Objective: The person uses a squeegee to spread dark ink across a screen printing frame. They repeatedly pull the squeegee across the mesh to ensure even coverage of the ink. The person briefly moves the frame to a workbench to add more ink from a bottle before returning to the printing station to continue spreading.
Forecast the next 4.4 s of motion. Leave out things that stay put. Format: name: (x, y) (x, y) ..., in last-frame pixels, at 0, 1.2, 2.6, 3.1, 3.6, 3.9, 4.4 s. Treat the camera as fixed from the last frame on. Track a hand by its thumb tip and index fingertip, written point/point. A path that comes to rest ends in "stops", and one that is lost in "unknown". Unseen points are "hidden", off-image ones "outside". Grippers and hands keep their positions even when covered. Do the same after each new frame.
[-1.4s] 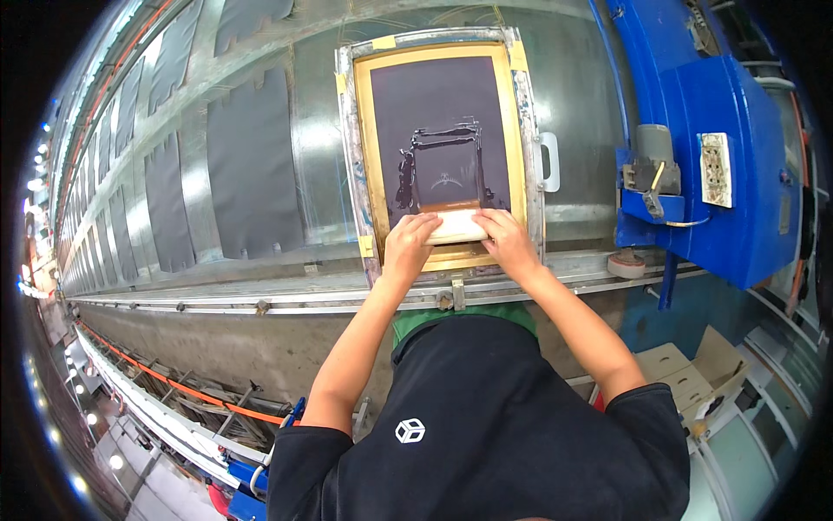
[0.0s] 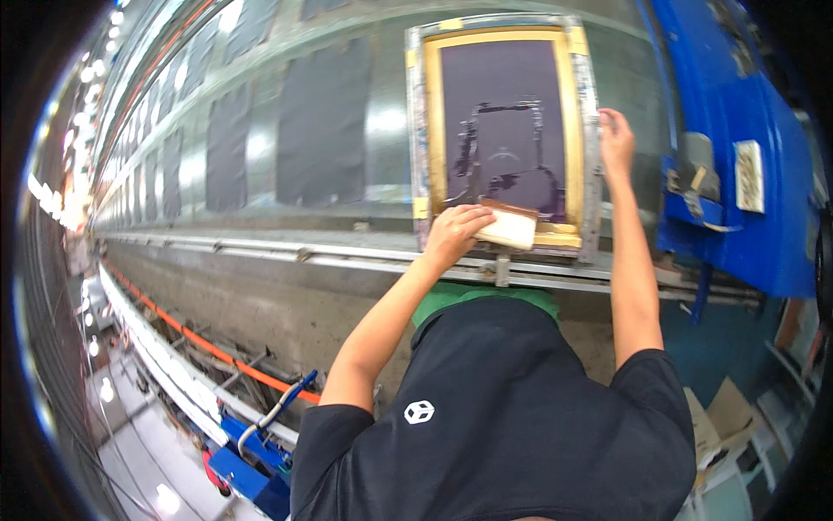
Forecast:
wooden-handled squeegee: (506, 225) (334, 195) (330, 200) (330, 204) (246, 209) (240, 225) (231, 165)
screen printing frame: (502, 134) (339, 142) (325, 138) (340, 136) (250, 154) (247, 162) (230, 163)
left hand: (472, 232)/(493, 216) (316, 204)/(322, 193) (313, 210)/(322, 196) (313, 217)/(317, 202) (238, 220)/(238, 208) (232, 234)/(232, 223) (225, 174)/(226, 163)
right hand: (602, 113)/(599, 110) (406, 123)/(422, 111) (344, 204)/(346, 184) (410, 99)/(414, 97) (285, 133)/(293, 132) (279, 137)/(285, 135) (239, 172)/(236, 153)

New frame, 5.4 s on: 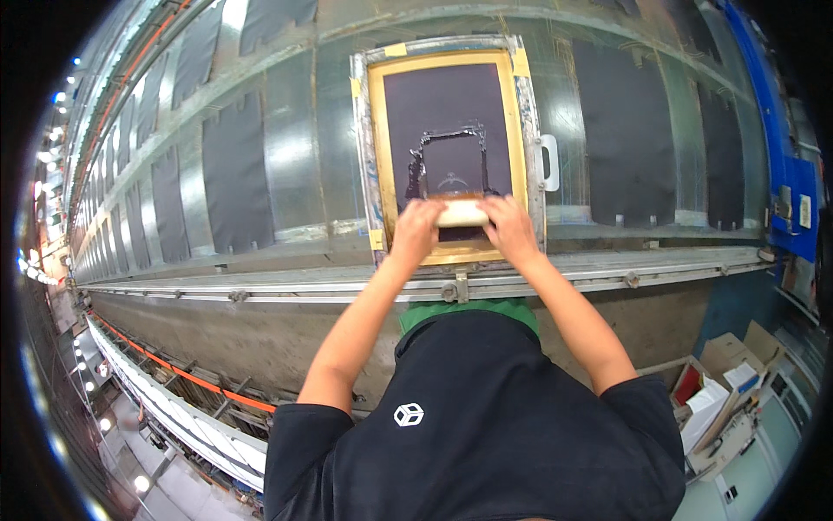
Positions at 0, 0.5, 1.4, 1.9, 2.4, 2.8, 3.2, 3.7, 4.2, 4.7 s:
wooden-handled squeegee: (461, 211) (464, 227) (256, 250) (258, 248) (248, 215) (241, 195) (257, 239) (263, 251) (205, 259) (195, 274)
screen printing frame: (448, 154) (455, 152) (247, 189) (255, 187) (246, 192) (246, 192) (246, 192) (269, 183) (198, 205) (191, 214)
left hand: (427, 223)/(443, 206) (435, 244)/(450, 225) (248, 267)/(244, 251) (246, 261)/(247, 248) (238, 226)/(240, 213) (232, 206)/(233, 194) (244, 247)/(247, 236) (253, 264)/(254, 252) (202, 274)/(199, 263) (191, 283)/(189, 275)
right hand: (485, 224)/(480, 207) (549, 130)/(547, 122) (292, 161)/(296, 157) (300, 166)/(307, 156) (263, 224)/(255, 210) (256, 198)/(248, 187) (273, 247)/(262, 235) (309, 153)/(314, 147) (216, 187)/(219, 181) (208, 199)/(211, 193)

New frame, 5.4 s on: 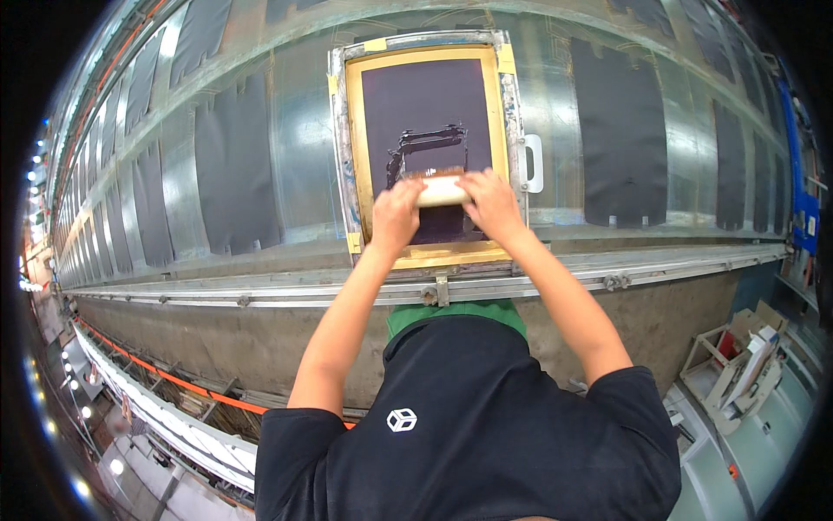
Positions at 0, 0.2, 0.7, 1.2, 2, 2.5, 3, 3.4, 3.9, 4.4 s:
wooden-handled squeegee: (440, 189) (440, 203) (442, 220) (428, 154) (269, 252) (250, 197) (259, 224) (248, 178) (262, 246) (252, 256)
screen printing frame: (427, 150) (427, 150) (427, 150) (427, 147) (262, 178) stops
left hand: (411, 204)/(423, 188) (407, 213)/(422, 195) (409, 232)/(424, 215) (404, 171)/(413, 152) (257, 271)/(257, 255) (236, 212)/(238, 198) (243, 238)/(247, 223) (234, 188)/(238, 175) (248, 258)/(252, 244) (243, 274)/(241, 258)
right hand: (466, 205)/(458, 185) (468, 214)/(459, 193) (472, 233)/(461, 213) (523, 123)/(525, 118) (329, 144)/(334, 144) (314, 159)/(322, 147) (278, 236)/(269, 219) (266, 181)/(257, 169) (295, 205)/(305, 181) (303, 135)/(309, 130)

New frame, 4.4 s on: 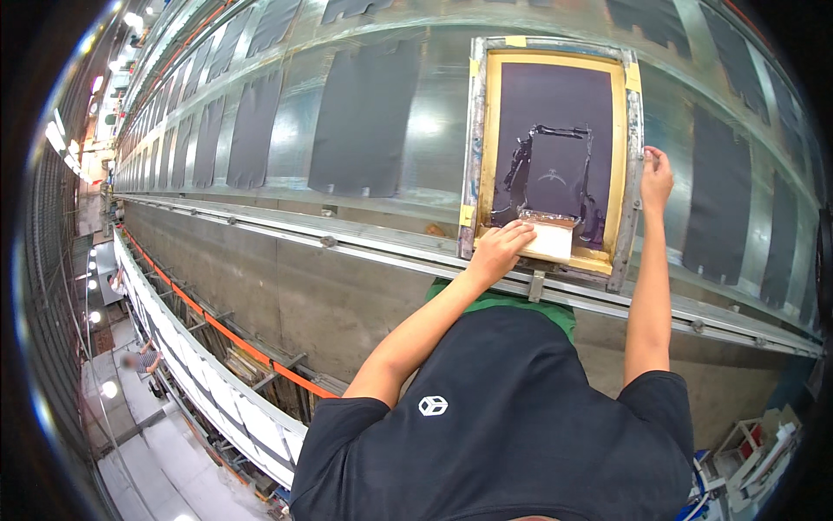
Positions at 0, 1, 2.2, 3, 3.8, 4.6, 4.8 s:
wooden-handled squeegee: (547, 237) (367, 205) (374, 174) (351, 198) (263, 208) (261, 182) (262, 148)
screen printing frame: (552, 155) (382, 140) (375, 136) (371, 133) (280, 144) (266, 144) (266, 144)
left hand: (513, 252)/(531, 233) (345, 215)/(355, 203) (351, 179)/(364, 168) (334, 213)/(340, 197) (252, 217)/(255, 205) (252, 186)/(255, 177) (254, 155)/(257, 146)
right hand: (645, 151)/(644, 148) (453, 133)/(463, 126) (392, 188)/(386, 170) (432, 105)/(438, 106) (312, 128)/(319, 127) (270, 190)/(267, 177) (272, 155)/(267, 144)

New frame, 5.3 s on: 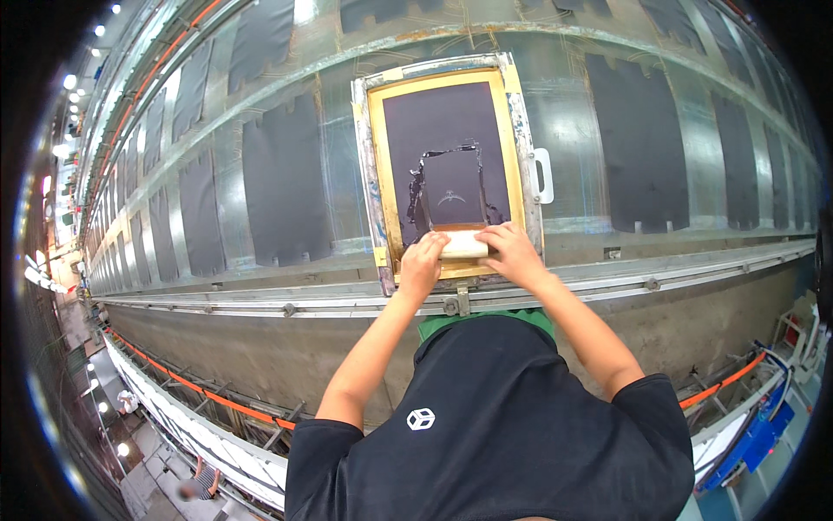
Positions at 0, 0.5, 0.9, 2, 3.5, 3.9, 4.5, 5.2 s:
wooden-handled squeegee: (462, 242) (462, 249) (344, 259) (304, 212) (306, 262) (236, 269) (225, 260) (217, 248)
screen printing frame: (446, 169) (449, 165) (324, 186) (297, 198) (300, 194) (224, 219) (225, 222) (217, 223)
left hand: (433, 253)/(445, 237) (434, 269)/(448, 250) (329, 280)/(331, 261) (289, 226)/(293, 212) (292, 279)/(292, 262) (231, 284)/(229, 270) (219, 268)/(219, 261) (212, 256)/(212, 246)
right hand: (489, 247)/(484, 226) (538, 130)/(537, 128) (396, 154)/(398, 151) (323, 220)/(314, 205) (347, 152)/(354, 149) (250, 197)/(256, 194) (244, 209)/(254, 197) (227, 255)/(219, 244)

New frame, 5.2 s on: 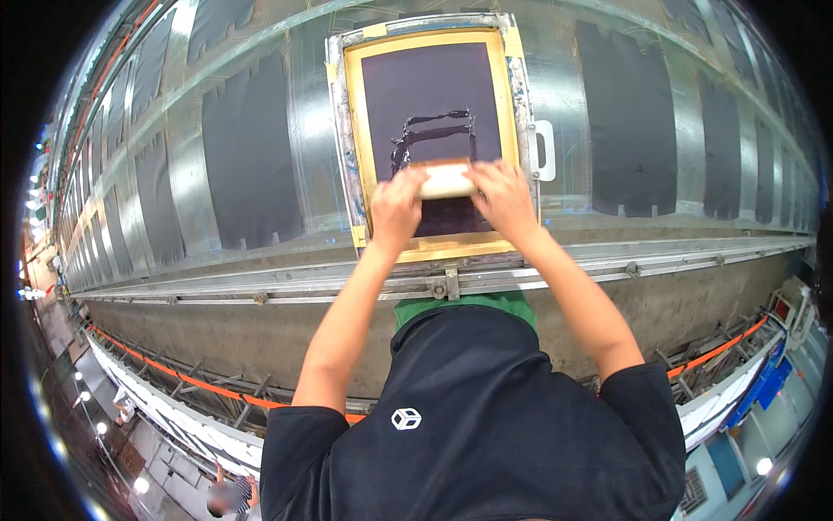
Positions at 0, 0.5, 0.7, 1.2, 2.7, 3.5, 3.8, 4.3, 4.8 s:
wooden-handled squeegee: (444, 178) (448, 206) (438, 180) (443, 212) (271, 182) (280, 220) (288, 238) (262, 248) (195, 259)
screen printing frame: (432, 137) (432, 137) (432, 137) (427, 134) (267, 174) (267, 174) (275, 174) (259, 170) (186, 205)
left hand: (410, 194)/(426, 174) (414, 218)/(430, 200) (407, 193)/(420, 171) (415, 227)/(428, 214) (256, 196)/(259, 181) (264, 232)/(269, 217) (271, 253)/(276, 239) (252, 267)/(249, 251) (192, 275)/(187, 262)
right hand: (477, 193)/(467, 172) (476, 217)/(470, 198) (508, 167)/(520, 143) (532, 99)/(530, 94) (291, 190)/(282, 173) (304, 228)/(291, 211) (335, 169)/(344, 150) (300, 132)/(308, 127) (204, 184)/(209, 179)

